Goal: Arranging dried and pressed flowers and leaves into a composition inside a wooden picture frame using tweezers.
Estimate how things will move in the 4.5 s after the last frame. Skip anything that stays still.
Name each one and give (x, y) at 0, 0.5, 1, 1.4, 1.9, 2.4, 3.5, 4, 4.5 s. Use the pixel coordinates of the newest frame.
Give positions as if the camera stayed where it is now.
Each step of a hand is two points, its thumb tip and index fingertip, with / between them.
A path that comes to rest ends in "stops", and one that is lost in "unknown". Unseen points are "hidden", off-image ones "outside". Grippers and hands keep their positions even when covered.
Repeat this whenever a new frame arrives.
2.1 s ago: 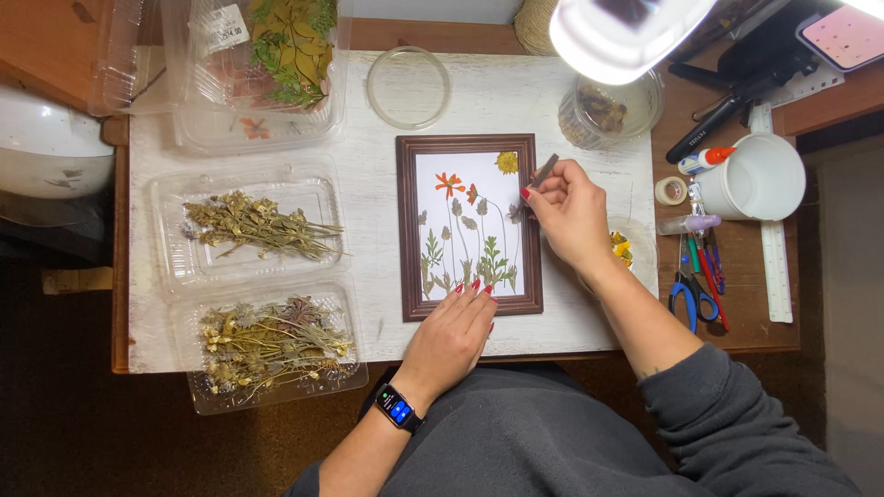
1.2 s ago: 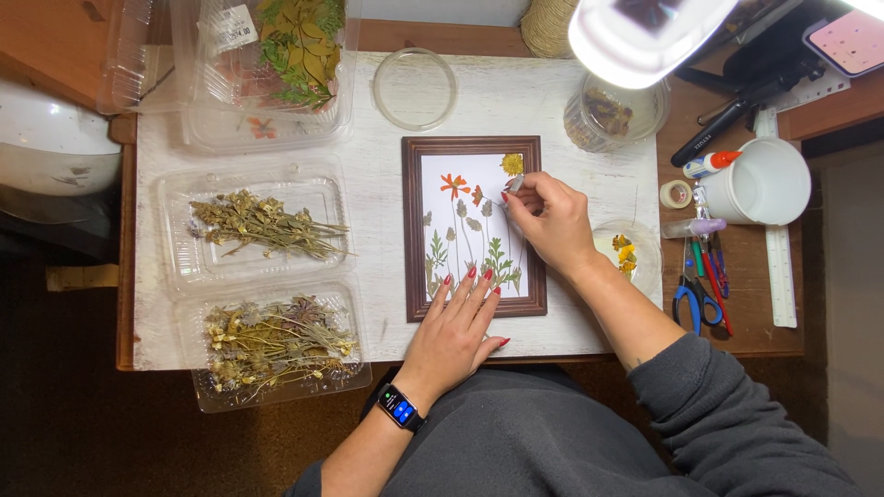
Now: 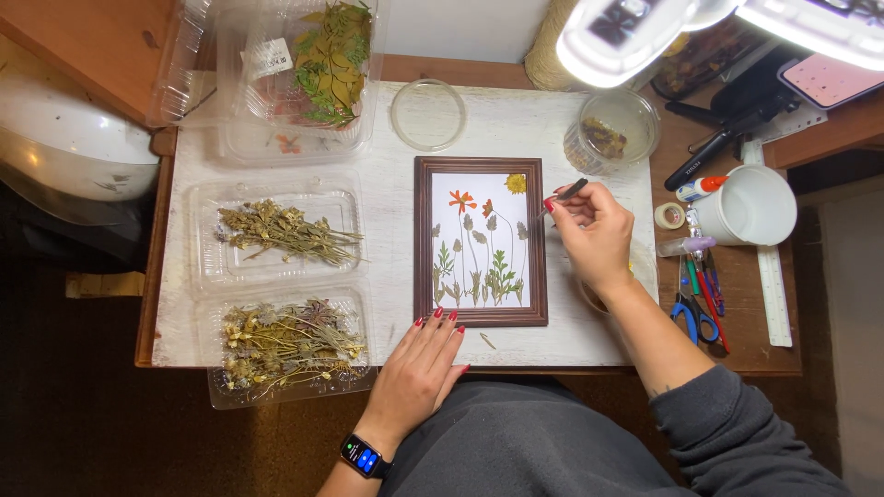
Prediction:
dark metal tweezers: (561, 199) (537, 270) (525, 272) (467, 349) (363, 460) hidden hidden hidden outside
left hand: (465, 369)/(457, 330) (475, 376)/(470, 333) (481, 382)/(478, 340) (392, 312)/(376, 287) (214, 409)/(140, 403) (335, 364)/(293, 350) (369, 375)/(309, 349) (312, 400)/(292, 380) (237, 462)/(275, 425)
right hand: (555, 203)/(561, 195) (534, 281)/(535, 273) (527, 280)/(530, 273) (444, 375)/(443, 371) outside/(364, 475) outside outside (379, 491)/(357, 495) outside

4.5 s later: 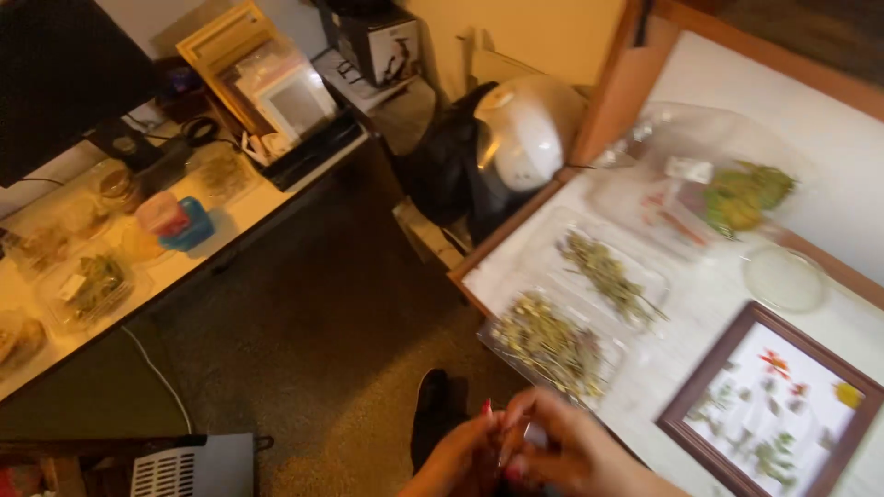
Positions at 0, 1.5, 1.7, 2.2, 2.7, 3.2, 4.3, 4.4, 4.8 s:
dark metal tweezers: (532, 433) outside outside outside outside outside outside stops
left hand: (489, 415)/(521, 414) (391, 330)/(402, 318) (530, 417)/(552, 387) outside outside outside outside outside outside
right hand: (505, 488)/(501, 450) outside outside outside outside outside outside stops

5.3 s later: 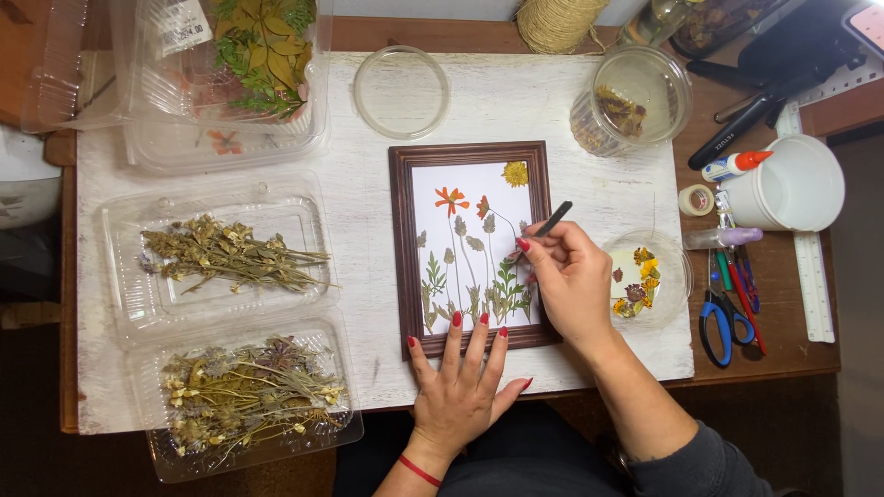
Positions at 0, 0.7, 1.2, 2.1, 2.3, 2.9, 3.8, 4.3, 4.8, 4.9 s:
dark metal tweezers: (541, 231) (504, 214) (509, 212) (498, 246) (512, 253) (514, 242) (553, 215) (559, 231) (539, 211) (560, 208)
left hand: (525, 381)/(501, 332) (520, 380)/(501, 333) (520, 382)/(502, 335) (514, 380)/(474, 317) (514, 381)/(472, 313) (514, 380)/(476, 316) (509, 375)/(478, 321) (527, 378)/(506, 316) (529, 378)/(516, 318) (529, 382)/(518, 325)
right hand: (528, 241)/(530, 233) (494, 228)/(507, 224) (494, 227)/(500, 221) (484, 262)/(488, 255) (498, 268)/(502, 262) (498, 257)/(501, 251) (542, 225)/(539, 217) (549, 239)/(553, 230) (526, 225)/(530, 219) (541, 222)/(545, 214)

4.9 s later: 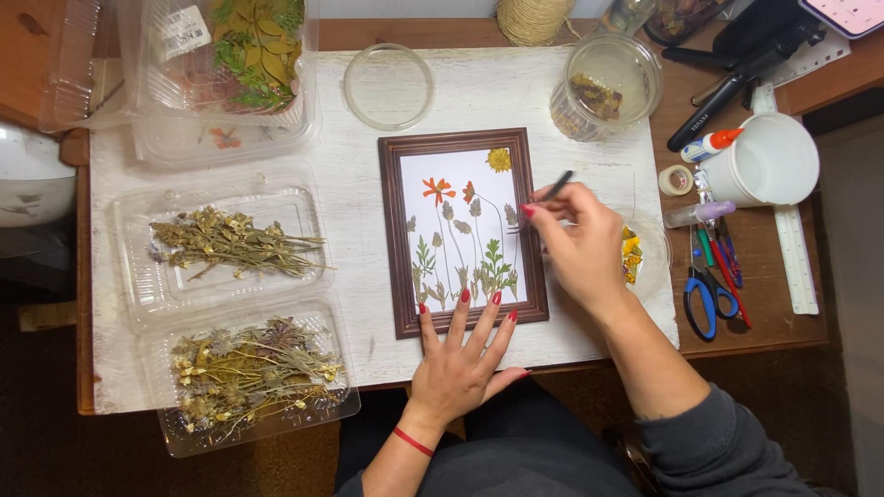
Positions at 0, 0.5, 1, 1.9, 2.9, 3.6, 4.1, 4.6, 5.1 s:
dark metal tweezers: (544, 199) (592, 217) (645, 237) (531, 203) (521, 201) (521, 196) (512, 205) (512, 201) (542, 188)
left hand: (525, 372)/(511, 315) (512, 368)/(501, 333) (522, 371)/(512, 325) (513, 369)/(496, 315) (509, 372)/(495, 316) (512, 374)/(497, 316) (513, 378)/(499, 316) (512, 378)/(494, 317) (447, 446)/(422, 405)
right hand: (527, 214)/(530, 206) (549, 401)/(549, 391) (629, 252)/(622, 235) (522, 227)/(532, 223) (510, 219)/(517, 217) (512, 215)/(520, 215) (504, 222)/(513, 222) (504, 219)/(517, 216) (529, 199)/(533, 200)

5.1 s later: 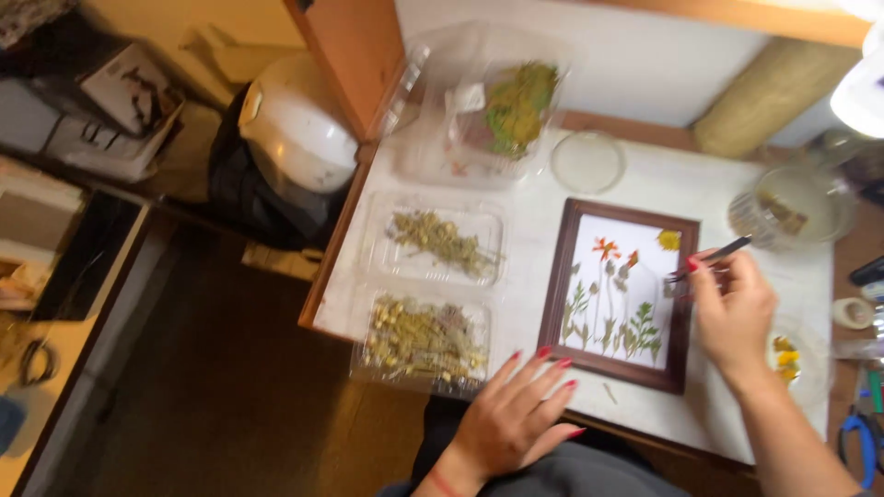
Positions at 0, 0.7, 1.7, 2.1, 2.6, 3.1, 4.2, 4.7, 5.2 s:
dark metal tweezers: (711, 258) (529, 79) (472, 75) (470, 74) (476, 72) (474, 70) (571, 218) (644, 261) (672, 290)
green pressed leaf sprig: hidden hidden hidden hidden hidden hidden (547, 285) (605, 330) (588, 310)
left hand: (575, 434)/(571, 385) (461, 345)/(451, 320) (365, 338)/(353, 323) (364, 332)/(351, 317) (364, 333)/(350, 318) (362, 326)/(344, 312) (521, 271)/(561, 275) (589, 319)/(611, 313) (575, 313)/(587, 301)
right hand: (696, 263)/(699, 266) (522, 91)/(526, 85) (466, 96)/(471, 97) (465, 91)/(470, 90) (473, 89)/(476, 88) (469, 93)/(472, 92) (566, 237)/(567, 235) (640, 276)/(638, 273) (657, 304)/(651, 297)

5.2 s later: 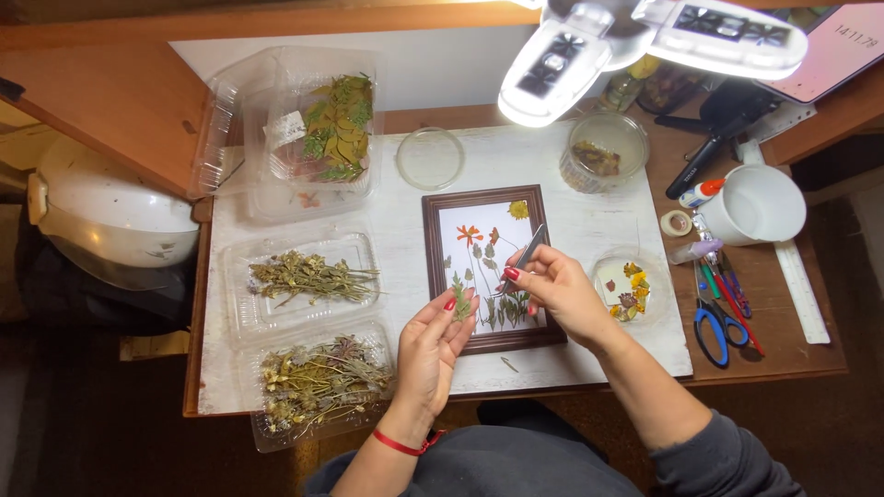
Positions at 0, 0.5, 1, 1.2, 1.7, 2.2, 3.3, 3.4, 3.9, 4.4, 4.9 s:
dark metal tweezers: (524, 258) (502, 268) (508, 240) (501, 243) (495, 253) (491, 255) (484, 252) (483, 253) (486, 251) (503, 247) (490, 256)
green pressed leaf sprig: (460, 300) (475, 309) (482, 283) (476, 287) (472, 295) (470, 295) (470, 295) (470, 295) (471, 295) (481, 292) (471, 308)
left hand: (447, 308)/(459, 291) (447, 305)/(472, 297) (451, 329)/(448, 309) (481, 357)/(472, 326) (490, 373)/(471, 322) (491, 377)/(472, 324) (492, 376)/(472, 323) (492, 376)/(471, 324) (490, 375)/(471, 324) (492, 377)/(471, 323) (422, 302)/(455, 299)
right hand: (515, 275)/(510, 270) (495, 281)/(491, 275) (496, 255)/(500, 253) (489, 259)/(492, 257) (486, 267)/(487, 265) (482, 271)/(483, 268) (476, 270)/(478, 266) (477, 269)/(479, 266) (478, 268)/(480, 265) (495, 260)/(494, 257) (481, 275)/(480, 270)

